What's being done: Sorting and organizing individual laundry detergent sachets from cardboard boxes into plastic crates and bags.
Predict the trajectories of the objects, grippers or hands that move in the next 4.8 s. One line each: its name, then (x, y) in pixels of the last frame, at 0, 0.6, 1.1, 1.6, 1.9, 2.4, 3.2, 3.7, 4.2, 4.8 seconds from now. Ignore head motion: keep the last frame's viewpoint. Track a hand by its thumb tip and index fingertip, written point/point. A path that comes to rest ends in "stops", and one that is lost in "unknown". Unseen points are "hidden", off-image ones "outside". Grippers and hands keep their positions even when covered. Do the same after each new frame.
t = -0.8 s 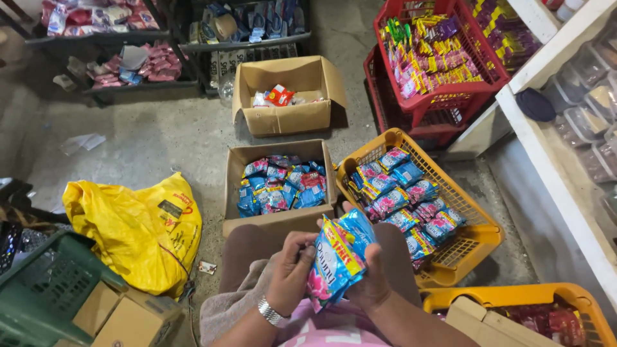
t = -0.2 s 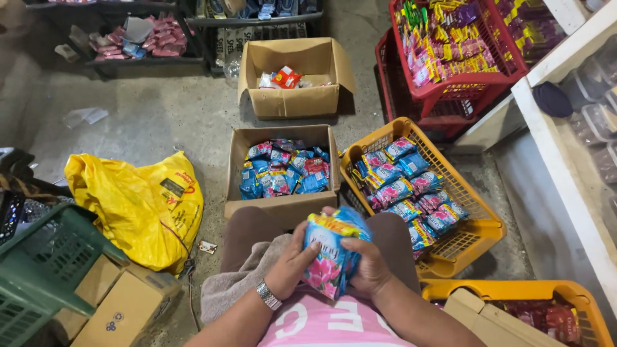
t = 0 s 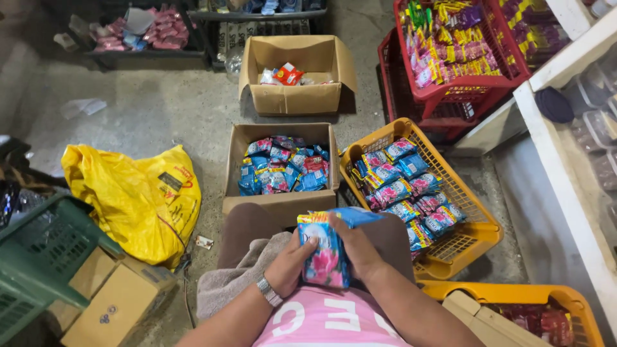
folded strip of blue Downy sachets: (326, 251) (342, 235) (344, 262) (342, 275) (344, 281) (335, 251) (381, 205) (422, 229) (410, 225) (409, 228)
left hand: (316, 238)/(319, 223) (322, 247)/(320, 217) (291, 235)/(285, 210) (318, 268)/(321, 221) (313, 255)/(328, 236) (321, 233)/(325, 219) (329, 212)/(330, 200) (326, 199)/(329, 195) (325, 202)/(327, 200) (330, 208)/(333, 204)
right hand: (335, 217)/(323, 218) (341, 229)/(334, 213) (362, 254)/(333, 225) (361, 258)/(325, 236) (350, 262)/(329, 242) (343, 241)/(346, 217) (398, 219)/(387, 202) (418, 227)/(416, 226) (405, 227)/(418, 225) (401, 236)/(404, 224)

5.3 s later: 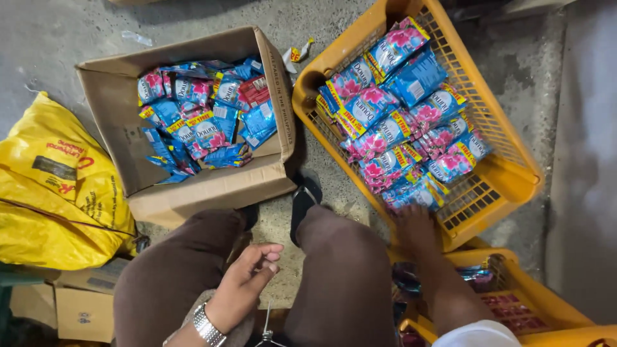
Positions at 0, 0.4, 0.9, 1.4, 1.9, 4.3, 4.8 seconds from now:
right hand: (400, 221)/(399, 210) (397, 212)/(409, 191) (390, 209)/(388, 197) (405, 208)/(401, 198) (432, 204)/(437, 188) (237, 154)/(239, 146) (230, 142)/(238, 139)

